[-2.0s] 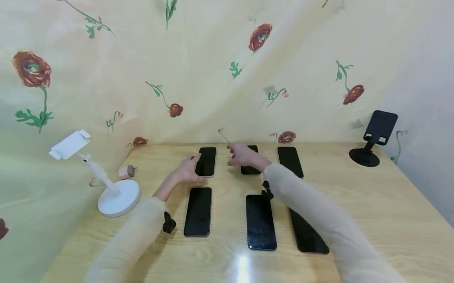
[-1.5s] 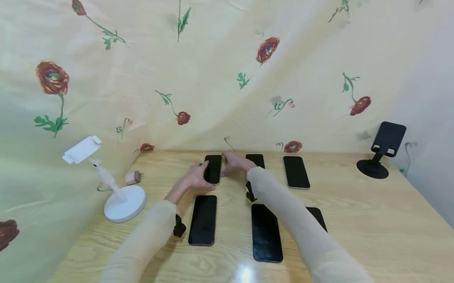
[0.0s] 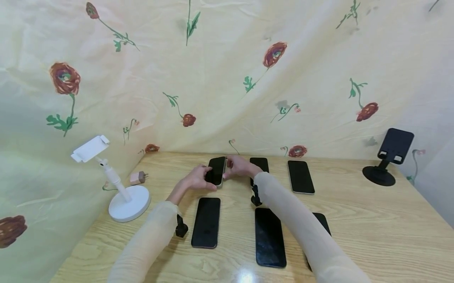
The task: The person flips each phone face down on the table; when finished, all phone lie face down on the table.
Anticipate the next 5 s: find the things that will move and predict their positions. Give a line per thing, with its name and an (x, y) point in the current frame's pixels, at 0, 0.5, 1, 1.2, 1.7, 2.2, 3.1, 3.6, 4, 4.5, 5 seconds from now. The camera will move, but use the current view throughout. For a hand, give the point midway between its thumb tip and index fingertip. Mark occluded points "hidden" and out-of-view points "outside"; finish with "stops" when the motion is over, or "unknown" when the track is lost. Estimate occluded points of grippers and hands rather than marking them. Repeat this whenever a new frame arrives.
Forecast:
white-backed smartphone: (216, 171) (215, 170) (214, 169) (214, 168) (212, 168) (207, 167) (205, 170) (204, 171) (202, 171) stops
left hand: (221, 177) (220, 176) (220, 175) (220, 174) (218, 173) (214, 173) (211, 172) (210, 172) (206, 173) (203, 175) (201, 177)
right hand: (231, 171) (228, 166) (223, 165) (222, 165) (219, 161) (216, 160) (213, 166) (212, 168) (212, 171) (212, 174) (212, 177)

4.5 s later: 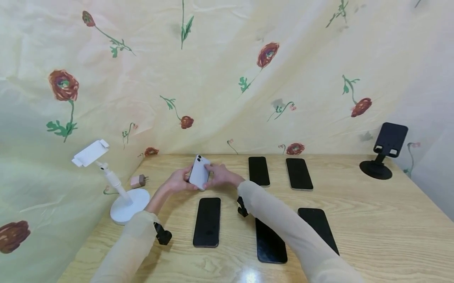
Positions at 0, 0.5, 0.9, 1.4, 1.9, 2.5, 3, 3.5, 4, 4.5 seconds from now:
left hand: (202, 176) (201, 178) (203, 181) (202, 181) (202, 182) (204, 177) (242, 172) (261, 174) (266, 176) (266, 179)
right hand: (211, 175) (211, 177) (212, 179) (213, 179) (213, 179) (245, 164) (275, 161) (275, 166) (275, 169) (275, 170)

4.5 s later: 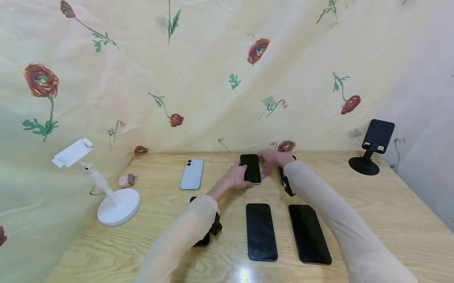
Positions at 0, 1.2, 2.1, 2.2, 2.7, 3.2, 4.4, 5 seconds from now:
right hand: (267, 167) (266, 164) (271, 164) (272, 167) (271, 168) (270, 166) (261, 155) (256, 155)

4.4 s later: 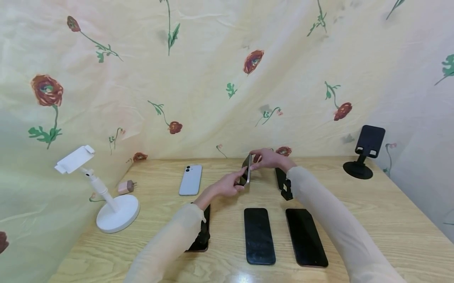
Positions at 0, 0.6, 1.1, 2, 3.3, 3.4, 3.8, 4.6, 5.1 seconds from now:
white-backed smartphone: (247, 171) (243, 169) (240, 172) (236, 174) (233, 176) stops
left hand: (253, 176) (251, 176) (248, 175) (243, 175) (236, 181) stops
right hand: (258, 160) (253, 160) (250, 161) (241, 172) (244, 176) stops

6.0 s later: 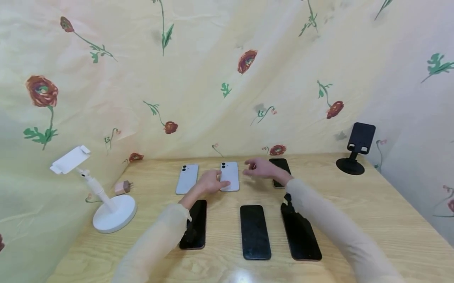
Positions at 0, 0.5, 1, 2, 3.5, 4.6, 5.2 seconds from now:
white-backed smartphone: (281, 172) (281, 172) (281, 172) (281, 173) (278, 168) (273, 164) (268, 169)
left hand: (233, 177) (266, 175) (284, 179) (286, 180) (288, 175) (286, 174) (279, 170)
right hand: (252, 167) (292, 156) (299, 164) (297, 167) (294, 163) (284, 163) (279, 166)

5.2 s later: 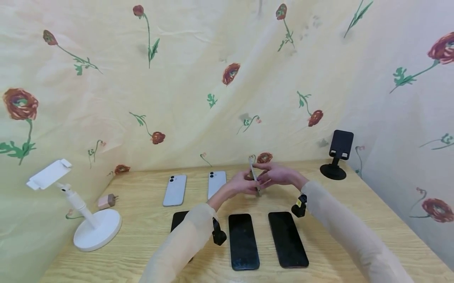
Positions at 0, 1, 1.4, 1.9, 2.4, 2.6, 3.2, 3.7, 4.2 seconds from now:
left hand: (265, 176) (259, 176) (259, 178) (258, 184) (256, 190) (255, 189) (254, 189) (253, 188) (251, 185)
right hand: (265, 172) (263, 177) (262, 177) (264, 179) (265, 181) stops

